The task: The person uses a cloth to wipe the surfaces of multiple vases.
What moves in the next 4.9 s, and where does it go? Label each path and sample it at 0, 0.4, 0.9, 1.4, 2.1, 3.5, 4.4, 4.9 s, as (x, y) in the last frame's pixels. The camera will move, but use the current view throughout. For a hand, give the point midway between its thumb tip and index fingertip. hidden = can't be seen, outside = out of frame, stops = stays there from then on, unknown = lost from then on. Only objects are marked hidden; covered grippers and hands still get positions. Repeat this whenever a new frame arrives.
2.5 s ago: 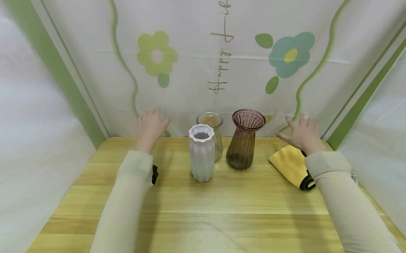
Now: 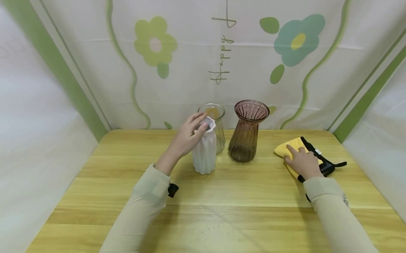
yellow cloth with black trim: (298, 156) (299, 154) (297, 151) (294, 149) (287, 145) (244, 160) (222, 153) (219, 153)
left hand: (207, 118) (207, 118) (207, 119) (208, 119) (209, 122) (208, 125) (210, 128) (210, 128)
right hand: (288, 151) (292, 149) (298, 143) (291, 136) (290, 133) (239, 146) (218, 144) (216, 146)

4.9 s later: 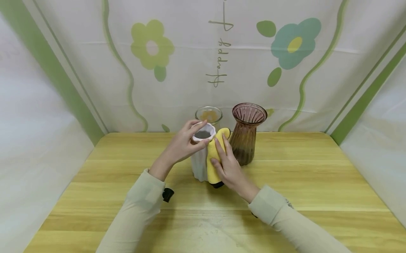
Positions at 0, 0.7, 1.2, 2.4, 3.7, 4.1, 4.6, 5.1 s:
yellow cloth with black trim: (216, 157) (217, 158) (220, 162) (222, 167) (222, 169) (220, 162) (218, 157) (222, 168)
right hand: (214, 149) (214, 150) (216, 152) (218, 154) (217, 159) (215, 152) (214, 147) (217, 158)

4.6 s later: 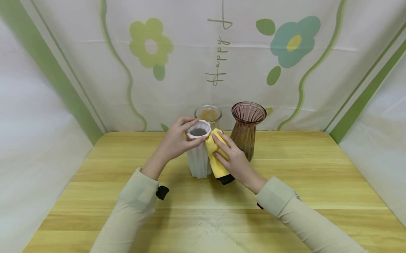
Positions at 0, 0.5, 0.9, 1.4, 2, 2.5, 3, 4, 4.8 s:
yellow cloth with black trim: (218, 156) (221, 168) (221, 168) (216, 156) (217, 165) (218, 170) (214, 153) (218, 169) (213, 152)
right hand: (213, 146) (216, 157) (216, 158) (212, 145) (213, 156) (213, 161) (211, 144) (213, 160) (210, 143)

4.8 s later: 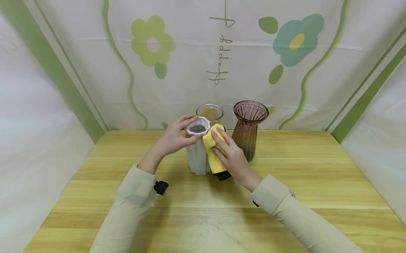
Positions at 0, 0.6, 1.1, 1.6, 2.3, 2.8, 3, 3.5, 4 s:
yellow cloth with black trim: (215, 151) (217, 160) (219, 169) (219, 162) (217, 157) (221, 168) (220, 166) (216, 153) (216, 159)
right hand: (212, 142) (213, 150) (214, 159) (214, 151) (213, 146) (215, 157) (215, 155) (212, 143) (213, 149)

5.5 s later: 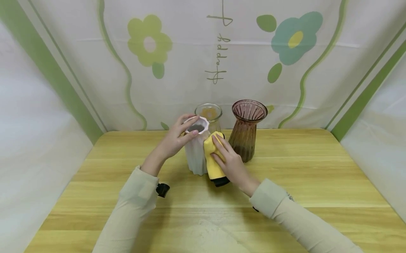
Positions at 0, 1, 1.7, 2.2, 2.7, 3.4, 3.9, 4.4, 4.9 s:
yellow cloth with black trim: (215, 159) (216, 159) (216, 163) (218, 169) (214, 154) (218, 166) (219, 166) (215, 156) (218, 168)
right hand: (211, 147) (212, 147) (211, 151) (213, 157) (211, 143) (214, 152) (214, 152) (211, 143) (213, 155)

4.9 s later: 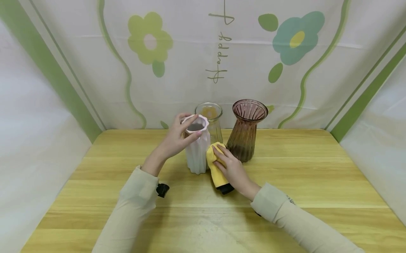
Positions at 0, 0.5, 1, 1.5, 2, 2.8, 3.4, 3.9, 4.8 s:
yellow cloth with black trim: (218, 168) (216, 163) (215, 157) (218, 168) (215, 159) (219, 165) (217, 163) (215, 155) (217, 163)
right hand: (213, 155) (212, 149) (211, 145) (213, 155) (212, 145) (213, 151) (212, 149) (211, 141) (211, 150)

